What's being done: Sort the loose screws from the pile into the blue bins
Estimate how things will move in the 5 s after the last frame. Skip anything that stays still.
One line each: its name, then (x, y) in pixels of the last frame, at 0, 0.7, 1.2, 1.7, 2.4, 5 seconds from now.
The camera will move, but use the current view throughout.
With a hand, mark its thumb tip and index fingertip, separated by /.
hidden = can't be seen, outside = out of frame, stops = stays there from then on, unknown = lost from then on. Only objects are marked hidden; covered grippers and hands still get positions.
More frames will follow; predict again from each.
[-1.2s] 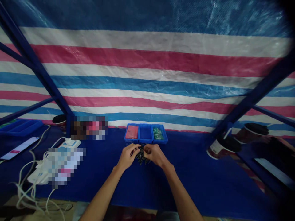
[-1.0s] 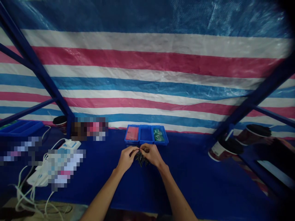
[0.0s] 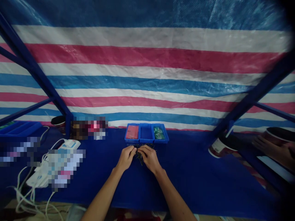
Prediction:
left hand: (136, 149)/(135, 156) (137, 149)/(137, 154) (137, 149)/(138, 154) (135, 148)/(136, 154) (138, 150)/(139, 153) (132, 144)/(135, 146)
right hand: (140, 150)/(135, 149) (141, 150)/(136, 149) (141, 148)/(142, 154) (140, 150)/(137, 151) (141, 150)/(139, 151) (129, 199)/(126, 202)

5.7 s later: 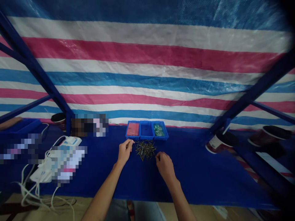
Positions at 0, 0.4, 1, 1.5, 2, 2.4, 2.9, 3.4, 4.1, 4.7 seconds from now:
small dark metal screw: (155, 156) (156, 154) (148, 156) (140, 148) (138, 145) (137, 143) (140, 146) stops
left hand: (133, 141)/(135, 142) (134, 141)/(136, 144) (137, 145)/(140, 144) (137, 145)/(140, 144) (137, 144)/(138, 144) (138, 144)/(140, 146) (140, 146)/(140, 146) (137, 144)/(138, 150) stops
right hand: (158, 156)/(157, 159) (159, 157)/(159, 160) (151, 158)/(150, 161) (143, 151)/(142, 153) (138, 147)/(138, 149) (138, 144)/(136, 142) (143, 145)/(140, 146) stops

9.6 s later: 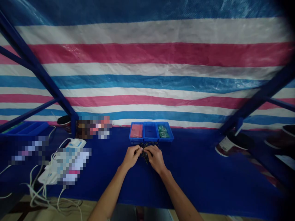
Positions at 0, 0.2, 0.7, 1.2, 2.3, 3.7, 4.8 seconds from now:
small dark metal screw: (143, 149) (144, 149) (143, 148) (144, 149) (156, 130) hidden hidden
left hand: (142, 148)/(141, 155) (143, 149)/(143, 154) (143, 149)/(143, 154) (143, 148)/(143, 154) (139, 144)/(142, 149) stops
right hand: (145, 150)/(143, 151) (146, 150)/(143, 150) (146, 149)/(143, 150) (145, 149)/(143, 150) (156, 131)/(155, 129) (158, 153)/(158, 153) (159, 157)/(158, 159)

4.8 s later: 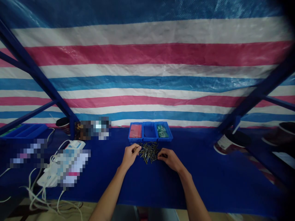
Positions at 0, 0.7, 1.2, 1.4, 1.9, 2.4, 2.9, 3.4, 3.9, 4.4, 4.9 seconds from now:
small dark metal screw: hidden (155, 159) (156, 159) (156, 156) (140, 146) (140, 147) stops
left hand: (141, 147)/(141, 151) (141, 147)/(141, 151) (141, 147)/(141, 151) (141, 147)/(142, 151) (139, 146)/(140, 150) (141, 147)/(141, 152) (141, 147)/(141, 150) (140, 147)/(140, 151) (140, 146)/(141, 151) (140, 147)/(140, 152) (138, 145)/(136, 156)
right hand: (158, 157)/(158, 159) (158, 158)/(157, 159) (160, 157)/(159, 159) (159, 154)/(159, 156) (143, 145)/(141, 146) (143, 148)/(140, 147) (143, 148)/(139, 146) (143, 148)/(140, 146) (143, 148)/(139, 147) (143, 148)/(140, 149) (142, 149)/(139, 150)

